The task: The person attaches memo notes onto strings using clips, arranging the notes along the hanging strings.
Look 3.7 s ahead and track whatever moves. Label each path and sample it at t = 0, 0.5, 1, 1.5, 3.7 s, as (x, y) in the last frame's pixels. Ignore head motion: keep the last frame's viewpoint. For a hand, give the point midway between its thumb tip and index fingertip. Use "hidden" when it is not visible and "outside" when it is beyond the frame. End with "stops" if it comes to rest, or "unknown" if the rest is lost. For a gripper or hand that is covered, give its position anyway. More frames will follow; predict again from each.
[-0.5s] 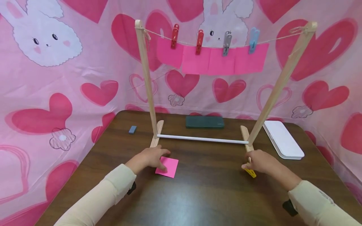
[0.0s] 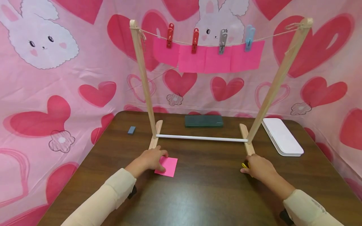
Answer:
pink square memo note: (167, 167) (167, 166) (171, 169) (194, 154) (271, 57)
yellow clothespin: (244, 166) (244, 168) (250, 172) (252, 163) hidden
left hand: (166, 167) (165, 166) (168, 166) (191, 149) (260, 62)
right hand: (246, 170) (245, 171) (249, 177) (250, 166) unknown

